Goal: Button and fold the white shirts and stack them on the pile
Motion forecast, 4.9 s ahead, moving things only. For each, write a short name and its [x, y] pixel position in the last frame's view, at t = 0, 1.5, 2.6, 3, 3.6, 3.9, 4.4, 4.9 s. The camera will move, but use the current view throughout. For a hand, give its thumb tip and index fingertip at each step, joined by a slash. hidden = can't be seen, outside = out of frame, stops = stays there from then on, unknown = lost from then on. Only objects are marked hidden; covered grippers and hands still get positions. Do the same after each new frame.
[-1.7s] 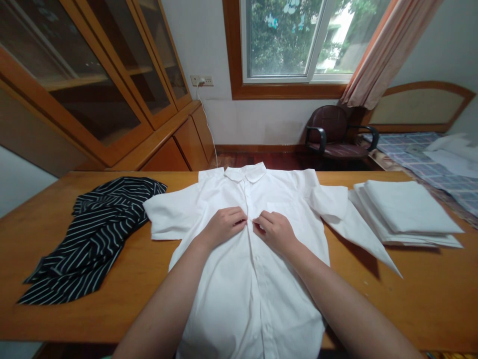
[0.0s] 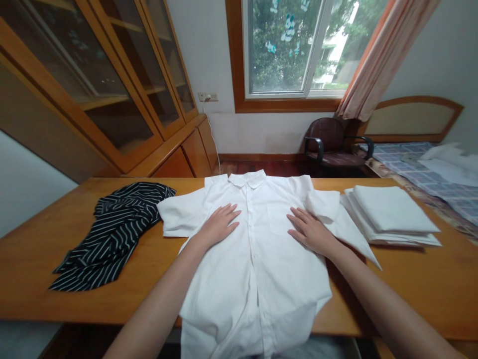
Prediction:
white short-sleeved button shirt: [252, 245] [251, 234] [252, 228] [254, 228] [254, 229] [254, 223] [255, 221] [256, 226]
left hand: [239, 224]/[241, 213] [236, 219]/[237, 207] [232, 212]/[234, 206] [223, 224]/[227, 225] [208, 264]/[218, 255] [210, 245]/[212, 251] [211, 242]/[214, 246] [210, 252]/[220, 249]
right hand: [291, 230]/[288, 216] [263, 276]/[258, 266] [296, 239]/[289, 232] [296, 233]/[288, 227] [301, 245]/[293, 239] [301, 232]/[301, 234] [283, 271]/[278, 255] [310, 261]/[312, 268]

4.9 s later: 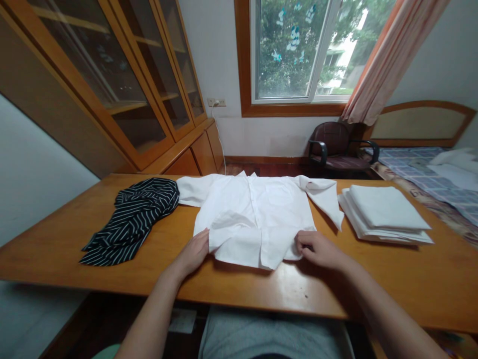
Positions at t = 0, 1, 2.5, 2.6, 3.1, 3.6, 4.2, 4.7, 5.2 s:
left hand: [214, 238]/[222, 238] [205, 254]/[204, 261] [203, 257]/[206, 260] [196, 266]/[198, 269] [220, 275]/[229, 261] [253, 230]/[253, 227] [254, 230]/[255, 226] [255, 237]/[258, 233] [248, 253]/[251, 259]
right hand: [303, 250]/[305, 257] [269, 229]/[263, 221] [270, 217]/[268, 207] [270, 217]/[268, 207] [270, 219]/[267, 209] [271, 226]/[267, 215] stops

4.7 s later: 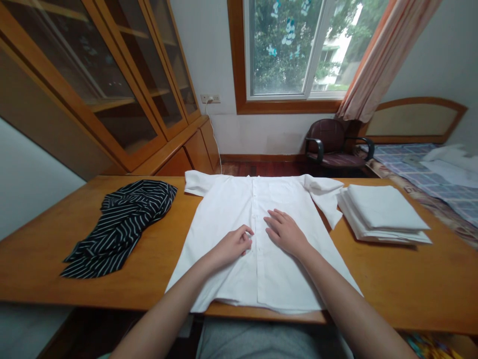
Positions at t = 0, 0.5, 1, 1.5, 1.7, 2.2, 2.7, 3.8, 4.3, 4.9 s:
white short-sleeved button shirt: [256, 226] [256, 227] [256, 227] [255, 227] [253, 228] [253, 230] [255, 230] [255, 229] [254, 231] [253, 239]
left hand: [252, 242]/[254, 238] [244, 260]/[248, 266] [247, 267]/[253, 273] [245, 227]/[246, 230] [242, 228]/[245, 229] [244, 233]/[249, 227] [250, 252]/[259, 241] [243, 224]/[250, 227] [242, 213]/[245, 205] [240, 225]/[242, 212]
right hand: [269, 229]/[265, 219] [269, 229]/[265, 219] [269, 229]/[265, 220] [267, 239]/[257, 237] [263, 247]/[255, 247] [257, 249]/[262, 251] [249, 251]/[255, 259] [266, 227]/[268, 233] [265, 231]/[267, 237] [261, 238]/[263, 242]

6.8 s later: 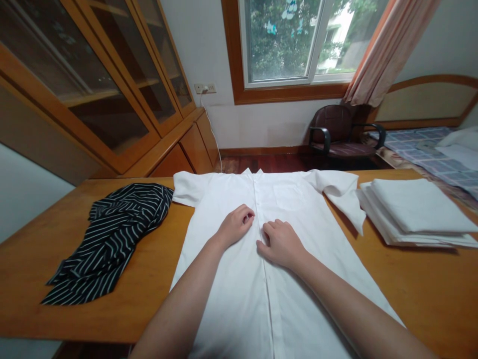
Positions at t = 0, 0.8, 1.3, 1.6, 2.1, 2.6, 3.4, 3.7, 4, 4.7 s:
left hand: [251, 219]/[254, 219] [251, 220]/[255, 222] [257, 229]/[259, 230] [259, 233]/[261, 233] [260, 232]/[262, 234] [259, 230]/[260, 235] stops
right hand: [261, 241]/[267, 240] [267, 240]/[268, 239] [276, 234]/[275, 235] [273, 232]/[271, 231] [274, 228]/[271, 232] [272, 227]/[269, 231] [270, 229]/[266, 231] stops

